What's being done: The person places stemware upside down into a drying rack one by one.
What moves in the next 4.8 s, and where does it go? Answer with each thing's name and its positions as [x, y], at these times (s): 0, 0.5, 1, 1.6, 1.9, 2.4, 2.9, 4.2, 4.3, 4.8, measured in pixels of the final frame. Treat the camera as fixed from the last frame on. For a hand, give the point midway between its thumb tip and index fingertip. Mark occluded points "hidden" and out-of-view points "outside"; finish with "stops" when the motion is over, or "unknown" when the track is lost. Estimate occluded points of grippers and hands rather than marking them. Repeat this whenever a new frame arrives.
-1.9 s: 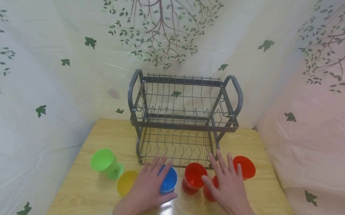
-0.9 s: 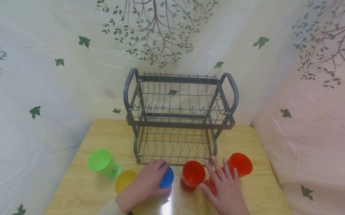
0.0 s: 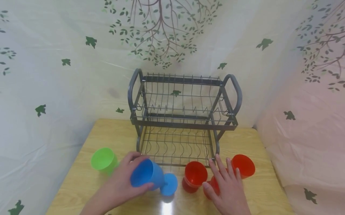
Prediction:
blue plastic wine glass: [151, 177] [146, 173] [154, 168] [167, 162] [173, 161] [179, 160] [183, 161] [220, 132] [224, 126] [232, 100]
left hand: [153, 170] [134, 163] [135, 158] [146, 153] [154, 154] [160, 153] [163, 154] [175, 168] [177, 170] [179, 175]
right hand: [206, 170] [203, 169] [201, 170] [197, 169] [195, 167] [192, 164] [192, 160] [227, 133] [231, 126] [238, 100]

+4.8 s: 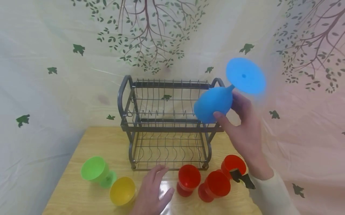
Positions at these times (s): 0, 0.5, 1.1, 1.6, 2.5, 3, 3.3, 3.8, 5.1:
blue plastic wine glass: [217, 102] [212, 85] [207, 89] [205, 92] stops
left hand: [171, 178] [169, 178] [168, 179] [168, 180] [167, 180] [170, 178] [177, 176] [186, 174] [196, 179]
right hand: [223, 102] [217, 85] [212, 87] [209, 91] [210, 91] [220, 99] [230, 114] [236, 136] [232, 159]

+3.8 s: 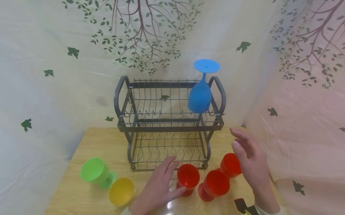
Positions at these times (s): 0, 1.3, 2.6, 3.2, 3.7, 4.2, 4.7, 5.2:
red plastic wine glass: [188, 179] [189, 179] [172, 181] [174, 180] [173, 176] [172, 172] [172, 170] [173, 167]
left hand: [184, 174] [194, 179] [178, 183] [169, 181] [159, 173] [153, 170] [153, 166] [154, 165]
right hand: [233, 136] [230, 158] [223, 159] [222, 160] [221, 163] [219, 162] [212, 162] [198, 165]

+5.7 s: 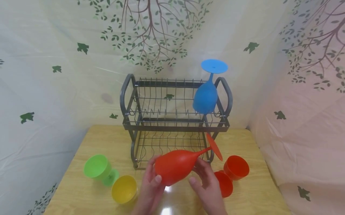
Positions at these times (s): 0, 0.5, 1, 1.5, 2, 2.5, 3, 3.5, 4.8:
red plastic wine glass: [180, 165] [182, 165] [184, 164] [194, 156] [205, 137] [205, 102] [187, 84] [178, 91] [178, 94]
left hand: [163, 163] [165, 164] [166, 164] [148, 153] [140, 128] stops
right hand: [192, 165] [192, 163] [193, 162] [203, 155] [213, 135] [213, 100] [192, 82] [182, 88] [184, 91]

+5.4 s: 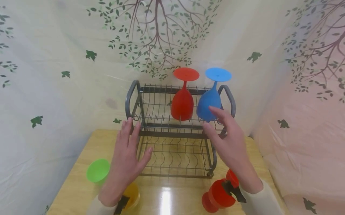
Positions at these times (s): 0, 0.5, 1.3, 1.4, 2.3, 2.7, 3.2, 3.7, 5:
yellow plastic wine glass: [133, 195] [133, 195] [133, 195] [133, 195] [133, 195] [120, 190] [124, 190] [126, 189] [140, 173]
left hand: [145, 135] [132, 153] [131, 179] [132, 181] [136, 189] [134, 192] [132, 188] [129, 178] [138, 170]
right hand: [208, 115] [214, 144] [212, 173] [212, 176] [208, 179] [206, 179] [205, 179] [204, 177] [193, 178]

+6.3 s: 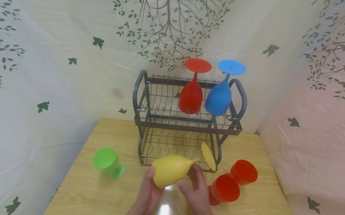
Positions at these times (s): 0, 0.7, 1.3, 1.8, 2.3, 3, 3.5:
yellow plastic wine glass: [175, 169] [180, 167] [182, 169] [185, 162] [185, 142] [172, 101] [161, 82]
left hand: [160, 163] [147, 156] [143, 141] [143, 130] stops
right hand: [184, 171] [189, 169] [192, 170] [193, 164] [192, 142] [180, 101] [164, 80]

